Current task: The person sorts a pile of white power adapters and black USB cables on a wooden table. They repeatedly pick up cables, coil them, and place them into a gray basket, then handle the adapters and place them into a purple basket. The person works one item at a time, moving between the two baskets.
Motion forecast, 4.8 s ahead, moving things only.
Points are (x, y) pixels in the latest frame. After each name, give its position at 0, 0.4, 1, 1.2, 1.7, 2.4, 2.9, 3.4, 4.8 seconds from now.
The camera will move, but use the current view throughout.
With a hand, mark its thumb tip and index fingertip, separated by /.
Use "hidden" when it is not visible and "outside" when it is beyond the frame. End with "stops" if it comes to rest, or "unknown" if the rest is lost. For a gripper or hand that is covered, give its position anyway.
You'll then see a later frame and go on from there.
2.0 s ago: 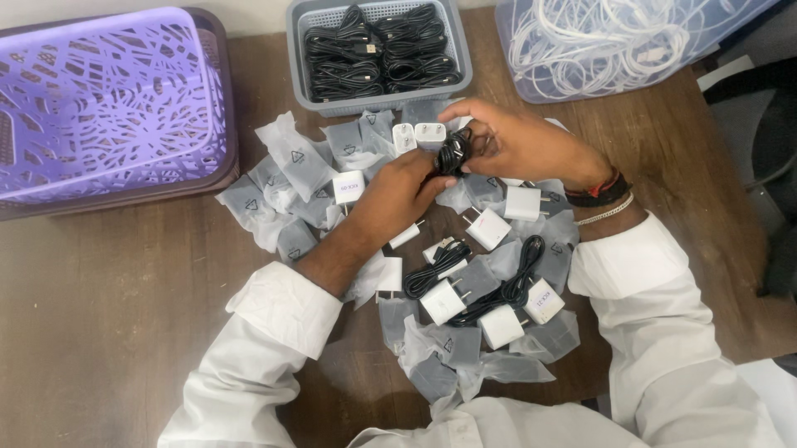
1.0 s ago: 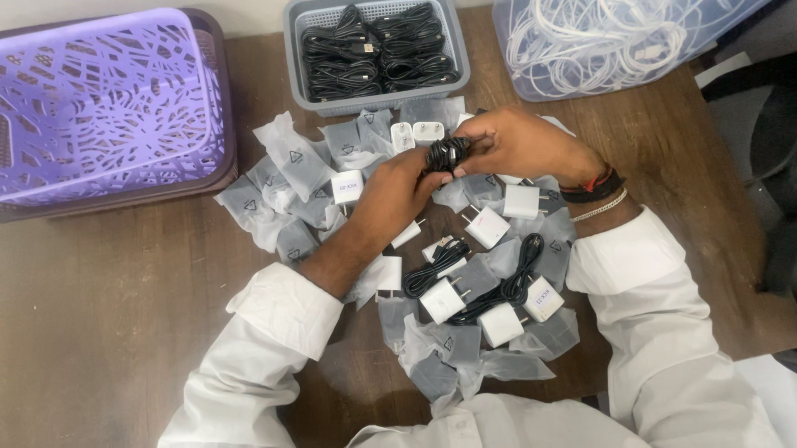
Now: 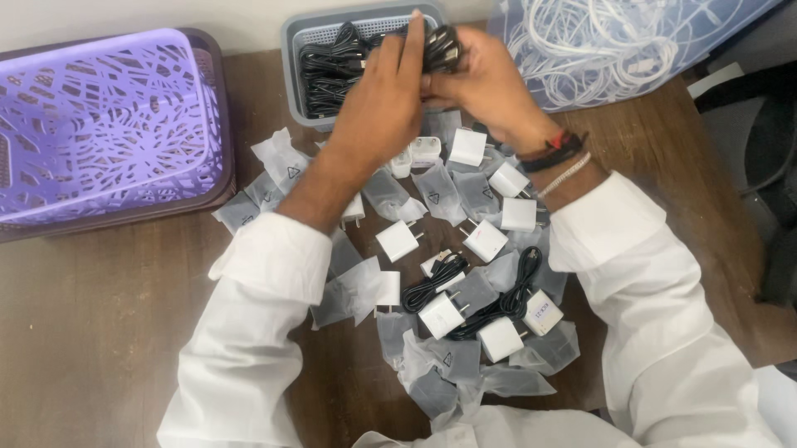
coiled black USB cable: (440, 50) (417, 37) (410, 42) (412, 44) (403, 39) (408, 37) (403, 48) hidden hidden
coiled black USB cable: (433, 283) (433, 283) (433, 283) (433, 283) (433, 283) (433, 283) (433, 283) (415, 290) (454, 234)
left hand: (413, 93)/(411, 12) (405, 51)/outside (380, 59)/(390, 26) (385, 67)/(398, 37) (398, 51)/(368, 15) (395, 51)/(389, 32) (425, 107)/(428, 103) (452, 271)/(449, 244) (434, 245)/(423, 222)
right hand: (425, 82)/(423, 55) (427, 58)/(444, 10) (437, 59)/(421, 30) (438, 60)/(417, 7) (421, 63)/(419, 19) (414, 63)/(416, 9) (478, 135)/(458, 110) (489, 255)/(468, 229) (505, 237)/(520, 230)

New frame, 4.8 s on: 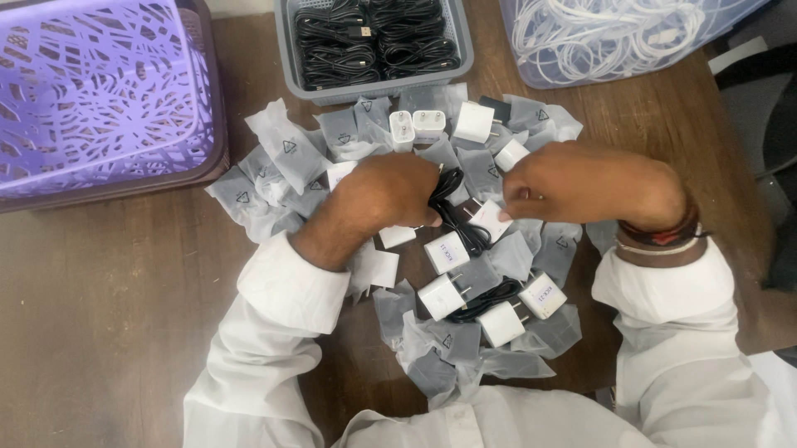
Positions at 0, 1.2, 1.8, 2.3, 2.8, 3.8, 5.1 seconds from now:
coiled black USB cable: (456, 212) (456, 128) (454, 121) (390, 31) outside outside hidden
white adapter with red mark: (491, 220) (464, 186) stops
left hand: (434, 223)/(423, 198) (443, 154)/(439, 130) (444, 148)/(433, 129) (401, 50)/(385, 24) outside (314, 22)/outside (319, 27)/(320, 16)
right hand: (509, 215)/(525, 208) (463, 161)/(466, 147) (463, 151)/(479, 152) (418, 51)/(402, 24) outside (354, 8)/outside (490, 299)/(491, 294)

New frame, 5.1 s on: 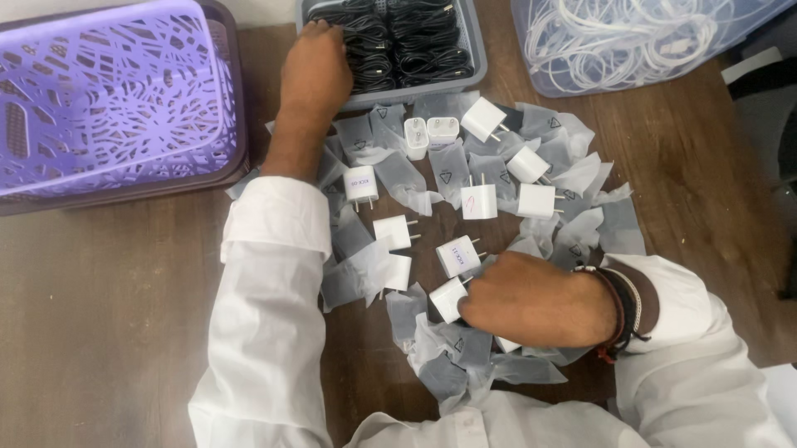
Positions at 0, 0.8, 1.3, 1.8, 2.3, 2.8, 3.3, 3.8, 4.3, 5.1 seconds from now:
coiled black USB cable: hidden (460, 319) (489, 251) (573, 150) (512, 128) (484, 204) (476, 223) (460, 144) (451, 122) (442, 49)
white power adapter: (442, 129) (442, 129) (442, 129) (442, 129) (442, 129) (442, 129) (438, 133) (438, 138) (434, 140) (428, 144)
white adapter with red mark: (478, 202) (478, 202) (478, 202) (478, 202) (478, 202) (469, 241) (495, 250) stops
white power adapter: (450, 300) (450, 300) (434, 282) (428, 255) (421, 273) stops
white adapter with blue label: (458, 256) (458, 256) (458, 256) (440, 214) (439, 222) (435, 220) (448, 236) stops
white power adapter: (508, 342) (508, 342) (508, 342) (501, 298) (491, 285) (501, 311) stops
white power adapter: (483, 119) (483, 119) (483, 119) (483, 119) (483, 119) (473, 127) (479, 176) (483, 211) stops
left hand: (338, 46)/(339, 36) (304, 284)/(312, 263) (454, 341)/(464, 297) (472, 326)/(484, 291) (482, 360)/(499, 318) (434, 235)/(405, 182) (437, 175)/(431, 126) (439, 167)/(423, 128) (411, 161)/(418, 130) (427, 181)/(426, 174)
right hand: (501, 316)/(502, 310) (502, 318)/(497, 310) (502, 263)/(504, 234) (577, 174)/(595, 144) (522, 146)/(530, 125) (492, 212)/(499, 202) (486, 229)/(500, 213) (462, 161)/(471, 144) (452, 138)/(460, 126) (450, 65)/(446, 45)

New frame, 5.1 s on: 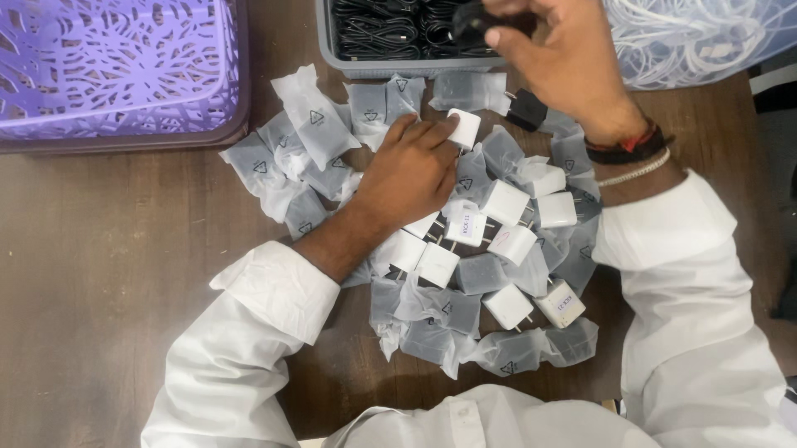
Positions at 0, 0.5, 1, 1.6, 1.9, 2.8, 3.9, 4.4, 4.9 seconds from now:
coiled black USB cable: (488, 22) (384, 22) hidden hidden hidden hidden hidden hidden hidden
gray plastic basket: (415, 21) (415, 21) (415, 21) (415, 21) (415, 21) (415, 21) (415, 21) (430, 5) (437, 2)
white power adapter: (463, 128) (477, 138) stops
left hand: (450, 168)/(449, 160) (452, 174)/(449, 165) (453, 173)/(451, 165) (452, 170)/(451, 157) (449, 154)/(433, 90) (452, 153)/(439, 95) (454, 157)/(438, 108) (443, 135)/(428, 100) (452, 156)/(449, 123)
right hand: (495, 41)/(495, 17) (389, 23)/(374, 4) (407, 56)/(394, 3) (498, 77)/(496, 23) (494, 78)/(512, 29) (481, 119)/(462, 74) (484, 80)/(517, 26) (488, 81)/(508, 61) (505, 63)/(512, 41)

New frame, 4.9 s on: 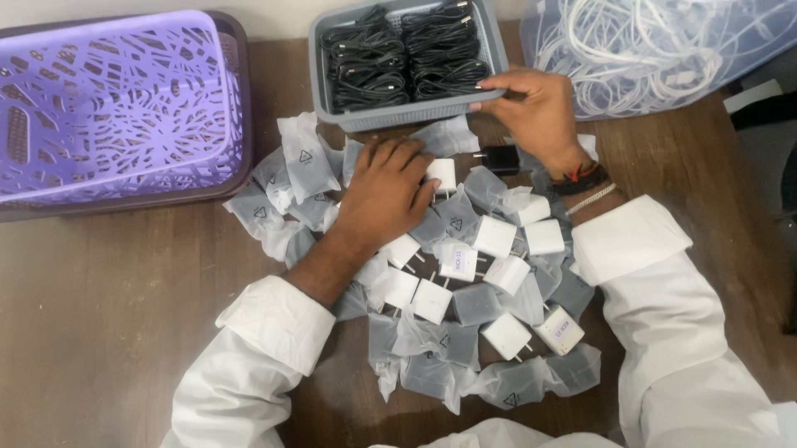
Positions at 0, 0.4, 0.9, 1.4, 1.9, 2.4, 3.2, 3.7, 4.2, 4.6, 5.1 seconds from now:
gray plastic basket: (407, 60) (463, 115) (707, 181) (678, 172) (675, 169) stops
purple lattice basket: (116, 108) (116, 108) (116, 108) (116, 108) (116, 108) (116, 108) (116, 108) (116, 94) (115, 65) (322, 53) (377, 59)
left hand: (435, 186)/(430, 158) (432, 189)/(435, 157) (435, 185)/(430, 157) (437, 186)/(432, 159) (439, 186)/(434, 157) (439, 185)/(431, 158) (434, 183)/(414, 150) (206, 159)/(197, 114) (187, 135)/(205, 141) (393, 138)/(391, 131) (371, 114)/(365, 87)
right hand: (475, 103)/(478, 84) (573, 159)/(578, 140) (746, 275)/(748, 265) (740, 230)/(744, 230) (641, 243)/(745, 203) (553, 307)/(583, 242) (491, 179)/(505, 136) (474, 194)/(483, 151) (472, 196)/(483, 152) stops

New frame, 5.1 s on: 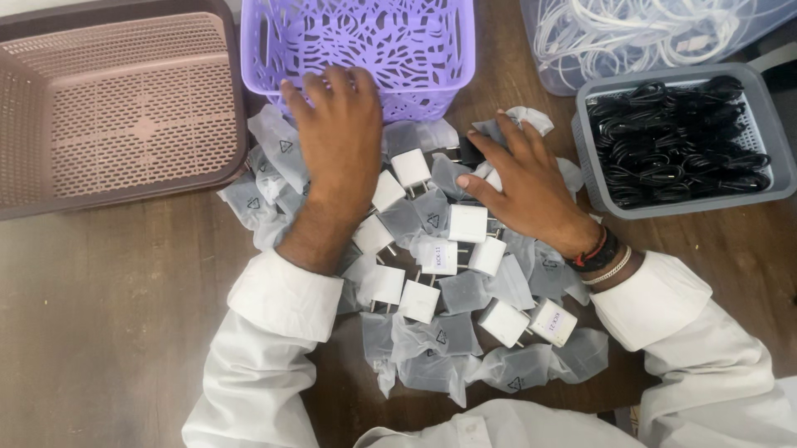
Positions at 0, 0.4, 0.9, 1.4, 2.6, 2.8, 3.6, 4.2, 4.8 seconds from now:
white adapter with blue writing: hidden hidden (350, 188) (356, 183) (407, 130) (405, 129) (415, 138) (318, 56) hidden
white power adapter: (411, 168) (411, 168) (411, 168) (406, 170) (429, 127) (425, 125) (433, 142) (336, 52) (318, 83)
left hand: (359, 102)/(351, 73) (359, 92)/(357, 82) (350, 219)/(332, 194) (364, 208)/(349, 182) (417, 134)/(412, 127) (413, 125)/(407, 132) (408, 165)/(404, 101) (316, 77)/(310, 39) (311, 62)/(298, 59)
right hand: (463, 185)/(475, 137) (462, 185)/(474, 137) (464, 181)/(475, 133) (416, 195)/(403, 153) (428, 153)/(438, 120) (429, 153)/(439, 93) (429, 162)/(430, 111) (330, 82)/(323, 38) (333, 88)/(312, 76)

